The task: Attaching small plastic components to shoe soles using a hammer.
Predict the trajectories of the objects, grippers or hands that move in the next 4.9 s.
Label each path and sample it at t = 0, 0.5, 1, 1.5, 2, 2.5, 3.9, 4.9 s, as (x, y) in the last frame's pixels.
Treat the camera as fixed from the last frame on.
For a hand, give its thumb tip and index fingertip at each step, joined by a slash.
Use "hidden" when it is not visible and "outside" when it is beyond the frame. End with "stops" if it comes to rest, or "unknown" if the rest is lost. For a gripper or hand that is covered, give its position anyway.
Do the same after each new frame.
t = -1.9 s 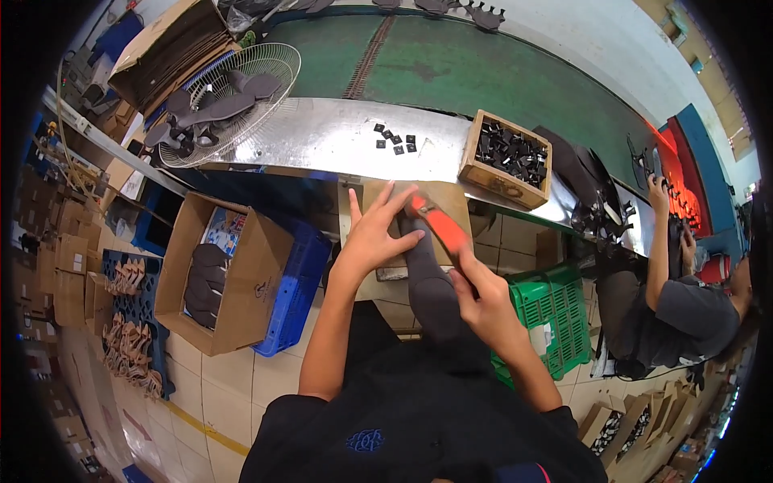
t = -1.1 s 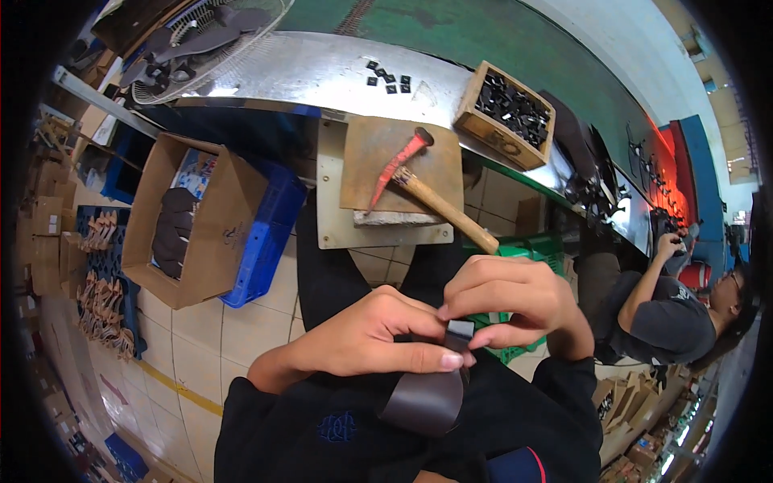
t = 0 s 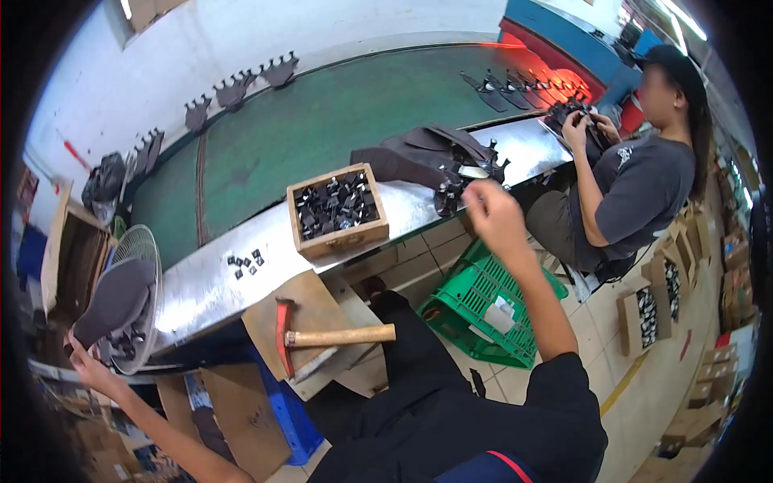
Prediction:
red-headed hammer with wooden handle: (314, 339) (314, 339) (307, 332) (416, 298) (448, 288) (427, 232) (282, 275) (299, 299)
dark heeled shoe sole: (115, 302) (126, 292) stops
dark heeled shoe sole: (435, 147) (442, 142) (209, 419) (292, 365) (304, 356) (304, 356) (334, 350) (330, 353)
small black plastic heel tip: hidden hidden hidden hidden hidden (330, 294) (284, 310) (288, 302)
left hand: (75, 337)/(74, 341) (193, 285)/(153, 270) (259, 383)/(197, 368) (274, 287)/(245, 276) (301, 212)/(305, 208) (318, 298)/(322, 281) (299, 308)/(288, 297) (294, 312)/(290, 299)
right hand: (463, 199)/(469, 193) (469, 139)/(474, 144) (304, 340)/(303, 293) (416, 323)/(427, 317) (431, 312)/(438, 313) (377, 295)/(364, 274) (287, 302)/(284, 291) (322, 342)/(296, 302)

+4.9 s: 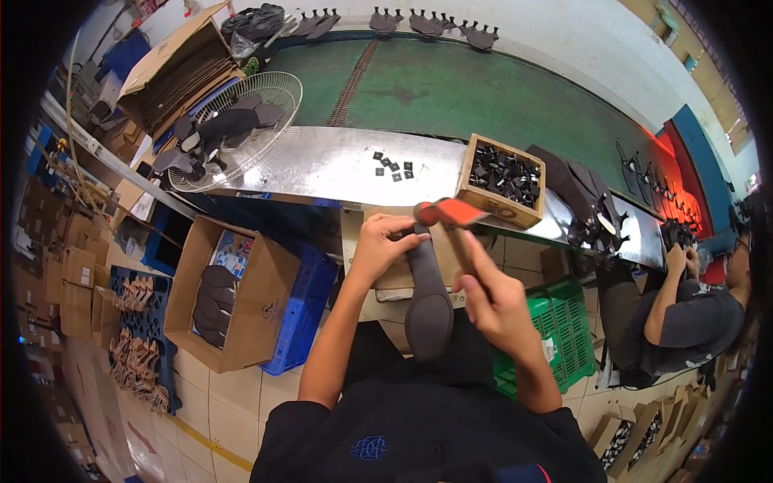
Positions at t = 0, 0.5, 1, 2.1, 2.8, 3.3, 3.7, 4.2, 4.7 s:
red-headed hammer with wooden handle: (457, 232) (444, 253) (485, 231) (438, 262) (438, 262) (435, 264) (434, 266) (544, 333) (571, 276)
dark heeled shoe sole: (428, 296) (429, 301) (430, 309) (463, 409) (217, 108) hidden hidden hidden hidden
dark heeled shoe sole: hidden hidden hidden (566, 196) (569, 185) (540, 186) (405, 313) (417, 284) (417, 284)
small black plastic heel tip: (420, 228) (421, 236) (421, 245) (483, 353) hidden hidden hidden hidden hidden
left hand: (422, 240)/(422, 227) (424, 251)/(388, 191) (423, 264)/(422, 243) (479, 370)/(481, 391) (173, 132)/(133, 161) (513, 240)/(525, 135) (403, 258)/(400, 237) (463, 179)/(463, 165) (494, 176)/(497, 171)
right hand: (462, 280)/(464, 232) (463, 282)/(468, 242) (483, 275)/(487, 236) (511, 338)/(465, 355) (574, 218)/(587, 205) (533, 251)/(539, 230) (448, 300)/(466, 254) (526, 331)/(534, 339) (543, 273)/(535, 270)

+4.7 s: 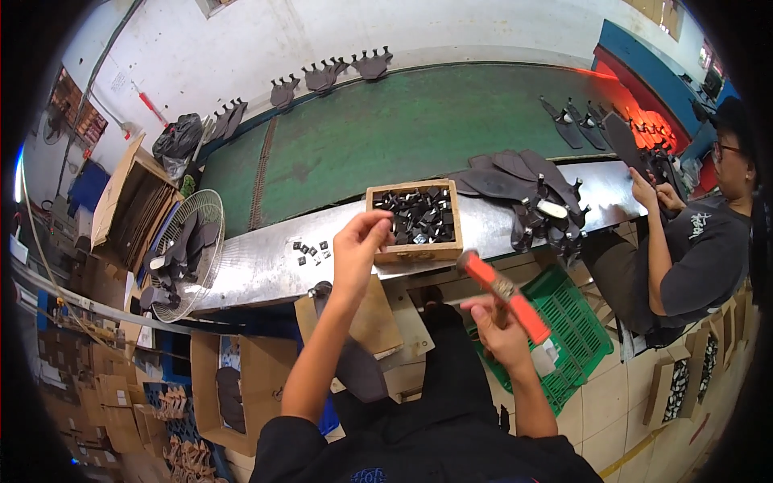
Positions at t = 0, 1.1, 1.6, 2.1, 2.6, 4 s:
red-headed hammer with wooden handle: (502, 302) (341, 296) (335, 294) (330, 330) (361, 335) (366, 330)
dark heeled shoe sole: (350, 356) (390, 351) (384, 355) (384, 353) (389, 351) (285, 361)
small black plastic heel tip: (391, 221) (342, 305) (341, 308) (344, 305) (348, 304) hidden
left hand: (391, 226)/(394, 219) (351, 312)/(341, 303) (350, 314)/(344, 302) (353, 319)/(336, 293) (359, 327)/(342, 290) (201, 335)/(217, 325)
right hand: (474, 306)/(467, 303) (351, 309)/(348, 297) (353, 322)/(344, 297) (363, 358)/(348, 323) (364, 355)/(343, 325) (471, 273)/(472, 251)

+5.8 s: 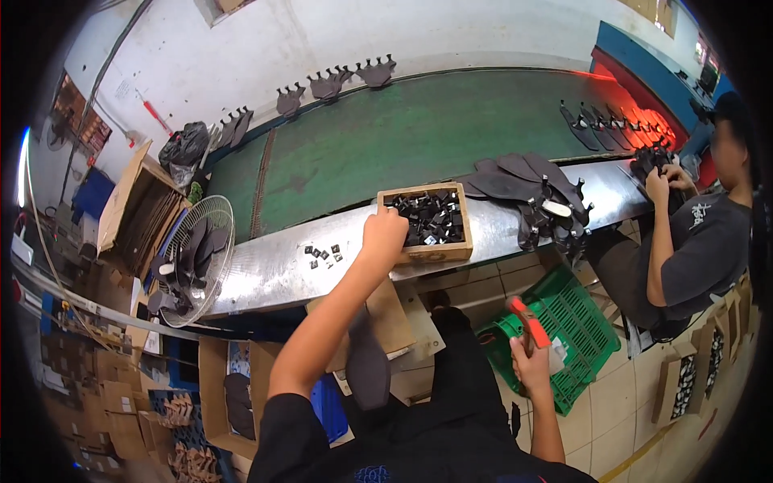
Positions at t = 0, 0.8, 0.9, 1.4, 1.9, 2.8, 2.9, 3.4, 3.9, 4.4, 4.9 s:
red-headed hammer with wooden handle: (529, 331) (424, 301) (411, 295) (359, 279) (352, 301) (417, 330) (368, 332) (384, 318) (380, 337) stops
dark heeled shoe sole: (366, 356) (366, 356) (366, 356) (387, 360) (391, 364) (394, 361) (397, 361) (399, 364) (415, 466) outside (416, 460)
small black plastic heel tip: hidden (384, 328) (379, 320) (359, 303) (360, 304) (362, 307) (362, 308) (360, 318) (381, 424) (426, 475) (398, 410)
left hand: (395, 230)/(397, 228) (378, 333)/(366, 308) (364, 311)/(336, 283) (363, 315)/(353, 304) (366, 316)/(362, 301) (378, 331)/(327, 286) (376, 327)/(320, 283) (366, 333)/(362, 318) (381, 447)/(405, 440) outside (392, 425)/(409, 424)
right hand: (511, 345)/(516, 352) (394, 334)/(390, 314) (385, 329)/(383, 312) (364, 304)/(361, 293) (366, 315)/(359, 302) (399, 366)/(388, 324) (377, 356)/(365, 322) (391, 353)/(376, 320) (384, 423)/(368, 402) outside/(416, 457) (440, 421)/(409, 382)

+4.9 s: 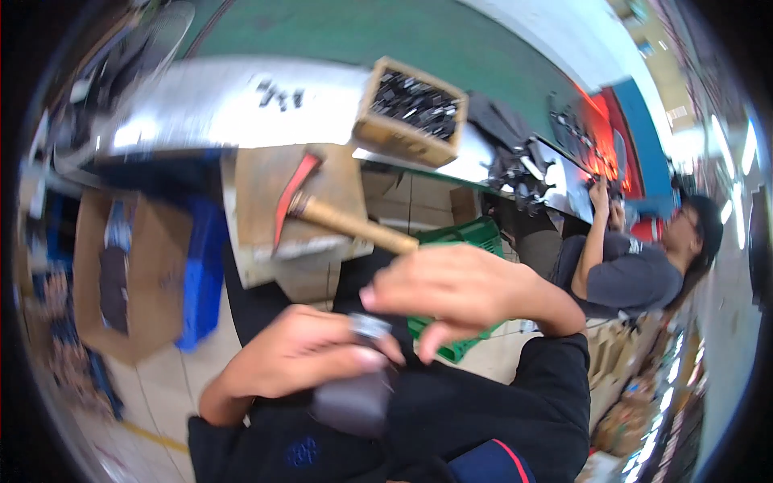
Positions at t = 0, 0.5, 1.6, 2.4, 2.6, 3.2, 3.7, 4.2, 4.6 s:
red-headed hammer with wooden handle: (326, 217) (326, 217) (357, 248) (465, 227) (442, 180) (334, 123) (316, 151) (311, 151) (333, 152)
dark heeled shoe sole: (356, 392) (128, 67) hidden hidden hidden hidden hidden hidden hidden
dark heeled shoe sole: hidden (488, 134) (291, 249) (306, 234) (306, 234) (304, 245) (311, 255) stops
small black plastic heel tip: hidden hidden hidden (433, 116) (396, 124) (298, 156) (291, 171) stops
right hand: (419, 346)/(388, 288) (508, 175)/(522, 163) (384, 249)/(397, 247) (441, 232)/(437, 222) (407, 197)/(405, 172) (311, 160)/(311, 147) (304, 176)/(298, 158) (301, 173)/(304, 162) (330, 196)/(328, 146)

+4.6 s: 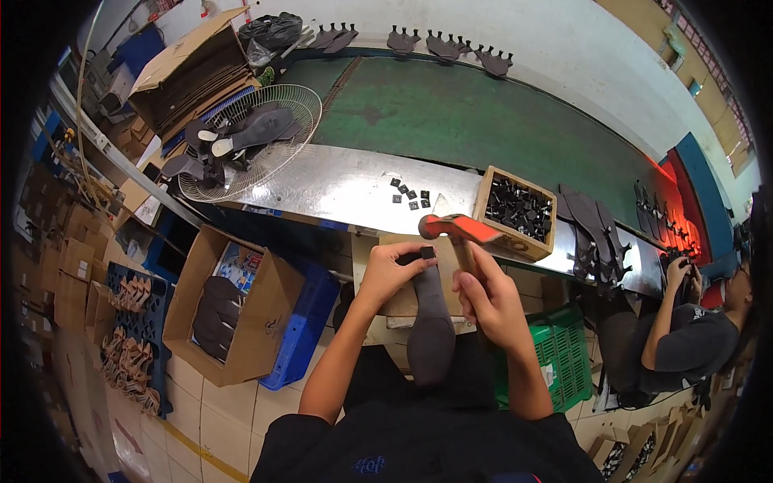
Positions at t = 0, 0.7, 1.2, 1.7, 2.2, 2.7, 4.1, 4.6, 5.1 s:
red-headed hammer with wooden handle: (464, 244) (516, 262) (455, 273) (439, 289) (450, 293) (450, 293) (449, 298) (578, 356) (572, 293)
dark heeled shoe sole: (430, 321) (429, 321) (432, 325) (449, 431) (462, 436) (490, 399) hidden hidden hidden
dark heeled shoe sole: hidden hidden hidden hidden hidden hidden (413, 318) (451, 295) (451, 295)
small black plastic heel tip: (426, 252) (424, 251) (436, 302) (451, 375) (473, 379) (504, 336) hidden hidden hidden
left hand: (430, 262)/(430, 252) (433, 276)/(409, 219) (430, 282)/(419, 240) (453, 397)/(463, 390) (470, 399)/(487, 409) (505, 356)/(511, 374) (425, 294)/(419, 263) (488, 215)/(502, 203) (512, 213)/(512, 207)
right hand: (463, 278)/(463, 240) (489, 306)/(503, 259) (463, 298)/(464, 262) (458, 334)/(439, 309) (489, 368)/(446, 378) (527, 316)/(485, 340) (459, 321)/(476, 297) (563, 352)/(558, 371) (557, 301)/(554, 286)

